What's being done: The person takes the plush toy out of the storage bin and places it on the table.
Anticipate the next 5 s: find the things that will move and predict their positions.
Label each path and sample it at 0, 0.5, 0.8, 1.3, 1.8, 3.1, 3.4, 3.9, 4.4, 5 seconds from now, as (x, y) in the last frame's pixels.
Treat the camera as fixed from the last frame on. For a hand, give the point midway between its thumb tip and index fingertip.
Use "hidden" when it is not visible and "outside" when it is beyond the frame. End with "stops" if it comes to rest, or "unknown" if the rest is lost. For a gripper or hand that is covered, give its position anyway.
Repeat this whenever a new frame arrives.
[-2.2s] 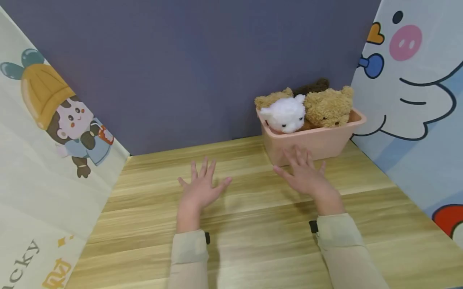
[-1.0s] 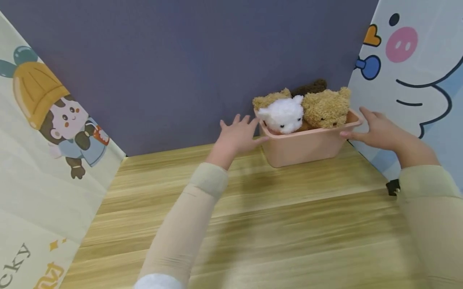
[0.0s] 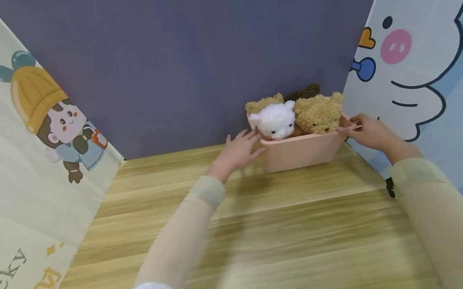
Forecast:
white plush bear: (274, 123) (280, 121) (282, 121) (281, 121) (277, 116) (239, 90) (202, 99) (164, 124) (152, 146) (159, 151)
left hand: (267, 140) (278, 115) (287, 114) (285, 113) (280, 101) (218, 62) (188, 74) (154, 101) (143, 123) (153, 137)
right hand: (351, 122) (341, 117) stops

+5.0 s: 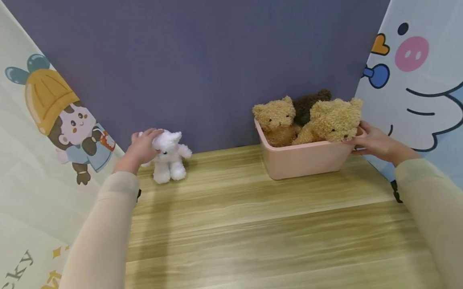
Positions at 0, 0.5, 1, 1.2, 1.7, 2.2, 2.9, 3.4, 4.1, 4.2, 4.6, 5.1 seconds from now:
tan teddy bear with brown nose: (333, 123) (333, 123) (333, 123) (333, 123) (333, 123) (333, 123) (333, 123) (333, 123) (345, 123) (346, 123) (347, 123) (348, 120)
left hand: (161, 140) (154, 142) (155, 144) (155, 140) (158, 132) (188, 97) (263, 84) (316, 89) (353, 112) (355, 114) (353, 114) (353, 107)

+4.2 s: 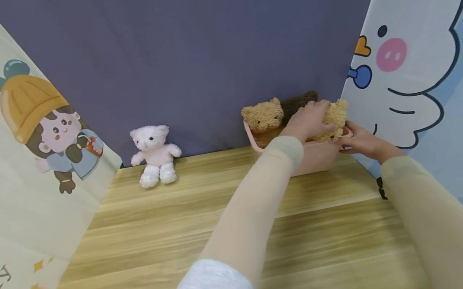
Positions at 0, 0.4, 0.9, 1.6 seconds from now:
tan teddy bear with brown nose: (331, 123) (332, 123) (333, 120) (312, 88)
left hand: (339, 114) (337, 114) (337, 107) (309, 50)

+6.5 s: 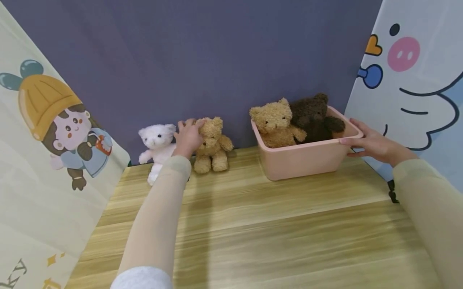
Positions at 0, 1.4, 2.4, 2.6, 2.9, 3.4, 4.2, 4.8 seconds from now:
larger tan teddy bear: (276, 127) (276, 127) (278, 126) (279, 126) (280, 127) (285, 128) (287, 126) (285, 124)
left hand: (205, 126) (219, 111) (266, 109) (270, 108) (276, 109) (284, 116) (288, 114) (283, 112)

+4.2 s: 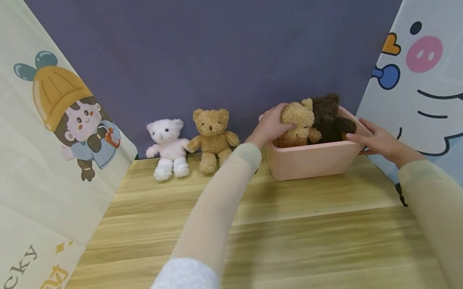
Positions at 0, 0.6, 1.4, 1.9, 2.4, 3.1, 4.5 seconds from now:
larger tan teddy bear: (297, 126) (295, 124) (294, 119) (290, 113) (286, 110) (260, 106) (171, 143)
left hand: (298, 113) (293, 111) (282, 102) (270, 96) (258, 100) (221, 103) (129, 143)

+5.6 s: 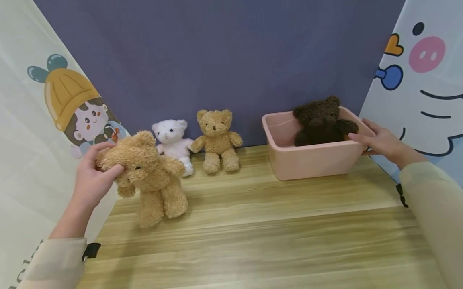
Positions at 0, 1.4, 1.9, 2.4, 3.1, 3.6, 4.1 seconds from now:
larger tan teddy bear: (148, 177) (168, 182) stops
left hand: (118, 155) (157, 159) (158, 155) (157, 148) (163, 139) (183, 130) (222, 121)

